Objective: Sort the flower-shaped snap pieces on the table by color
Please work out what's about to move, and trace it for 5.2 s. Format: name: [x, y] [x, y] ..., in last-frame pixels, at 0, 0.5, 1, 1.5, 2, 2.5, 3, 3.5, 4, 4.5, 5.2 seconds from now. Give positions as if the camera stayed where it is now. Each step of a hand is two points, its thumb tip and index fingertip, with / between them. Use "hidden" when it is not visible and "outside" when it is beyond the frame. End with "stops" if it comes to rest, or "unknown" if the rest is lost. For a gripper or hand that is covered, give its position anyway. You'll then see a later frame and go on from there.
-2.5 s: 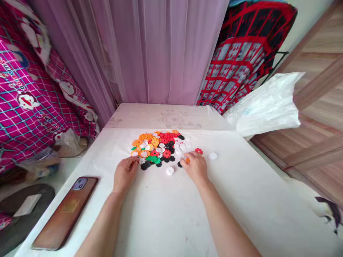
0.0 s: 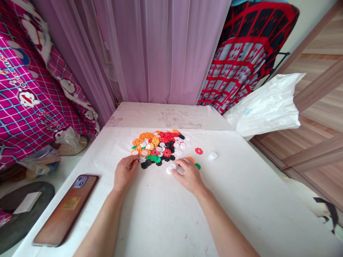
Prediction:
white flower snap piece: hidden hidden hidden hidden hidden [179, 153] [180, 153] [180, 157] [172, 168] stops
right hand: [175, 169]/[173, 165] [174, 172]/[172, 166] [177, 177]/[173, 178] [176, 176]/[171, 164] [174, 173]/[167, 161] [177, 174]/[169, 162] [180, 155]/[183, 152] [180, 161]/[179, 157] [174, 172]/[172, 168] [178, 172]/[177, 172] [182, 146]/[183, 145]

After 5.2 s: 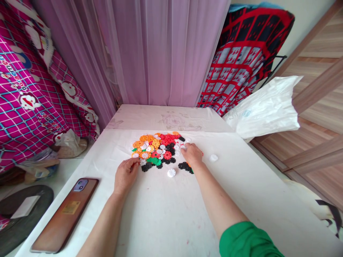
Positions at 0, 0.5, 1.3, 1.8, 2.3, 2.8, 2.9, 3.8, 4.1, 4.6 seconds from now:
white flower snap piece: [183, 147] [178, 161] [171, 172] [171, 172] [171, 172] [171, 172] [171, 172] hidden hidden hidden
white flower snap piece: hidden hidden [182, 151] [182, 151] [182, 151] [182, 150] [183, 151] [173, 170] stops
right hand: [183, 148]/[184, 147] [177, 164]/[177, 160] [180, 174]/[177, 172] [181, 177]/[175, 178] [187, 163]/[181, 163] [183, 153]/[184, 153] [184, 153]/[184, 152] [174, 173]/[174, 170] [175, 178]/[170, 166] [175, 176]/[170, 168]

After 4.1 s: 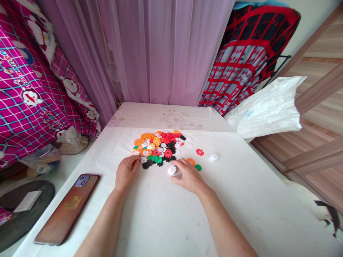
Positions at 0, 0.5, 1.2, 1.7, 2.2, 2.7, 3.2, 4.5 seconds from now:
white flower snap piece: hidden hidden hidden [179, 151] [174, 167] [172, 170] [172, 170] hidden
white flower snap piece: hidden hidden hidden hidden hidden [179, 147] [179, 148] [172, 170]
right hand: [175, 176]/[171, 164] [175, 174]/[170, 166] [178, 161]/[175, 157] [180, 154]/[180, 152] [173, 170]/[172, 166] [180, 163]/[177, 161] [177, 150]/[179, 148] [184, 162]/[181, 160]

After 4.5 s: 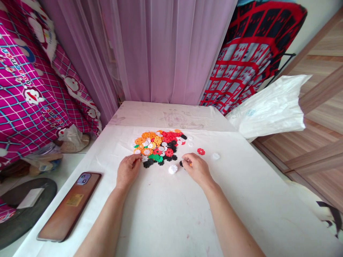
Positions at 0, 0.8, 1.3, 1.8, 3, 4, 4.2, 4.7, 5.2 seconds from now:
white flower snap piece: [190, 144] [188, 149] [175, 166] stops
right hand: [185, 161]/[182, 159] [186, 151]/[188, 150] [176, 169]/[175, 166] [186, 168]/[180, 170] [171, 169]/[176, 158] [174, 172]/[175, 159] [174, 171]/[175, 159] [182, 176]/[180, 175] [180, 175]/[176, 174]

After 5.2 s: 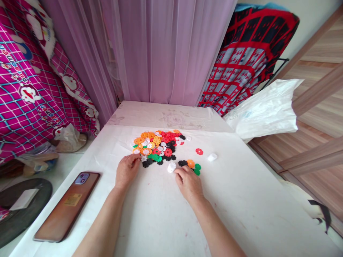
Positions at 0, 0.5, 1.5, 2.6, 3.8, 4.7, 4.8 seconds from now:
left hand: [138, 159]/[141, 158] [138, 159]/[141, 158] [138, 159]/[141, 158] [160, 158]/[160, 148] [153, 166]/[158, 156] [147, 160]/[147, 150] [147, 160]/[147, 150]
right hand: [179, 174]/[174, 173] [181, 173]/[176, 164] [184, 158]/[178, 155] [162, 151]/[158, 144] [181, 159]/[177, 156] [175, 159]/[175, 155] [177, 157]/[177, 154]

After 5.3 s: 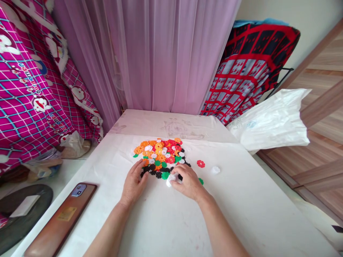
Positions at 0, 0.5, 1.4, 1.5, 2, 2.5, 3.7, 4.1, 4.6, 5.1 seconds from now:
white flower snap piece: hidden [187, 164] [177, 171] [173, 176] [171, 179] [170, 180] hidden hidden hidden hidden
white flower snap piece: hidden hidden hidden hidden hidden [187, 160] [172, 178] stops
right hand: [174, 180]/[172, 177] [187, 166]/[184, 167] [178, 172]/[177, 169] [175, 178]/[173, 173] [173, 181]/[172, 175] [188, 163]/[191, 158] [174, 183]/[174, 178] [174, 184]/[171, 173] [174, 185]/[170, 179] [180, 156]/[183, 153]

